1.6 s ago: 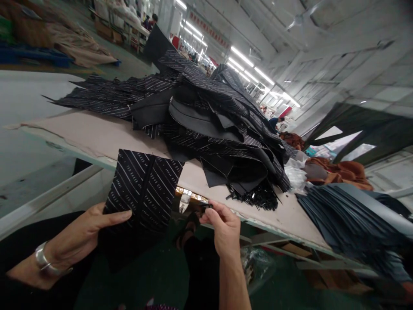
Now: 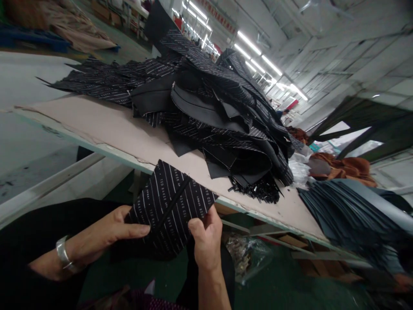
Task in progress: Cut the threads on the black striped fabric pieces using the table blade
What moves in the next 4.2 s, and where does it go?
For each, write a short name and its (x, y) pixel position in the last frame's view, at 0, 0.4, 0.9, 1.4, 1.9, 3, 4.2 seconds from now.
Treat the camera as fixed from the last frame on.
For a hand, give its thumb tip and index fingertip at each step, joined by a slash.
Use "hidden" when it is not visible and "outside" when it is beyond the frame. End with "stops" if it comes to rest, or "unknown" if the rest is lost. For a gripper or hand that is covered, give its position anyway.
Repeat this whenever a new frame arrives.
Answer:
black striped fabric piece with zipper: (169, 211) (174, 230) (178, 230) (174, 222) (169, 215) (170, 215) (173, 214)
left hand: (154, 229)/(158, 226) (178, 221)/(175, 221) (183, 222)/(180, 222) (183, 216)/(177, 218) (179, 198)/(169, 216) (184, 202)/(181, 216) (186, 201)/(181, 214)
right hand: (189, 213)/(192, 199) (181, 229)/(180, 232) (184, 226)/(182, 221) (184, 221)/(181, 219) (182, 216)/(178, 223) (186, 207)/(184, 219) (186, 206)/(181, 220)

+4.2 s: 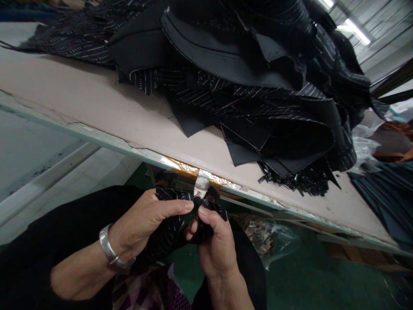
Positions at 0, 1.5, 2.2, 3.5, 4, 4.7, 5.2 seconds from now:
black striped fabric piece with zipper: (182, 224) (195, 209) (202, 208) (77, 189) outside (185, 283) (186, 271)
left hand: (200, 205)/(193, 225) (198, 201)/(192, 204) (205, 181)/(202, 185) outside unknown
right hand: (201, 210)/(195, 229) (200, 208)/(197, 214) (209, 188)/(209, 197) outside outside (272, 185)/(268, 180) (270, 174)/(265, 171)

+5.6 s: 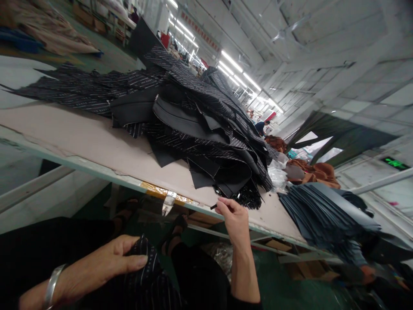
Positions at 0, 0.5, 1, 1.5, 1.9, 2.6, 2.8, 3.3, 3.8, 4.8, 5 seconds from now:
black striped fabric piece with zipper: (147, 277) (140, 287) (124, 284) (125, 280) (122, 278) (127, 278) (135, 272) (143, 266) (153, 248) (147, 264) (151, 269)
small black zipper slider: (214, 207) (169, 224) (161, 222) (157, 220) (155, 222) (154, 223) (154, 223) (156, 217) (159, 213) hidden hidden
left hand: (151, 261)/(147, 271) (142, 264)/(143, 275) (134, 261)/(131, 277) (133, 261)/(128, 278) (132, 263)/(126, 278) (136, 260)/(126, 272) (137, 256)/(146, 254) (141, 252)/(138, 262) (153, 227)/(161, 230) unknown
right hand: (218, 201)/(215, 200) (172, 226)/(170, 228) (165, 225)/(162, 224) (166, 222)/(153, 226) (164, 222)/(150, 229) (164, 222)/(149, 230) (163, 222)/(149, 231) (167, 215)/(153, 221) (167, 213)/(159, 212) (155, 234)/(153, 230) (155, 235)/(153, 231)

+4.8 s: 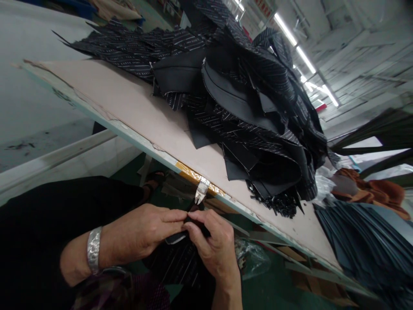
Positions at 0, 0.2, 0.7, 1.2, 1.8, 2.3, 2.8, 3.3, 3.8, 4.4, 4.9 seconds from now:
black striped fabric piece with zipper: (181, 254) (182, 257) (181, 245) (172, 243) (178, 244) (186, 239) (178, 242) (186, 229) (182, 220) (184, 230) (183, 225)
right hand: (189, 222)/(187, 217) (189, 223)/(187, 218) (195, 216)/(192, 213) (195, 206)/(194, 204) (206, 202)/(206, 191) (193, 234)/(195, 229) (191, 239)/(187, 240) (201, 224)/(203, 224) (192, 228)/(192, 228) (199, 223)/(194, 229) (198, 214)/(197, 219)

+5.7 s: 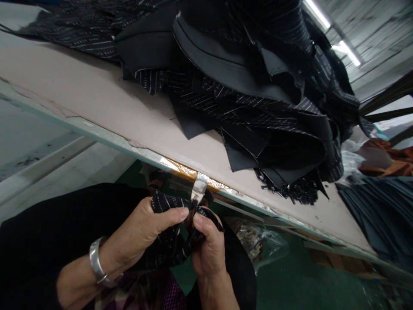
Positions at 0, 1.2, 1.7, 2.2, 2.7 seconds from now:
black striped fabric piece with zipper: (179, 234) (183, 228) (184, 226) (188, 216) (201, 209)
left hand: (192, 212)/(186, 221) (194, 208)/(185, 219) (195, 207)/(193, 211) (193, 203)/(188, 212) (200, 189)/(198, 195)
right hand: (193, 219)/(194, 224) (193, 215)/(195, 214) (195, 211)/(194, 211) (197, 209)/(193, 210) (207, 201)/(204, 198)

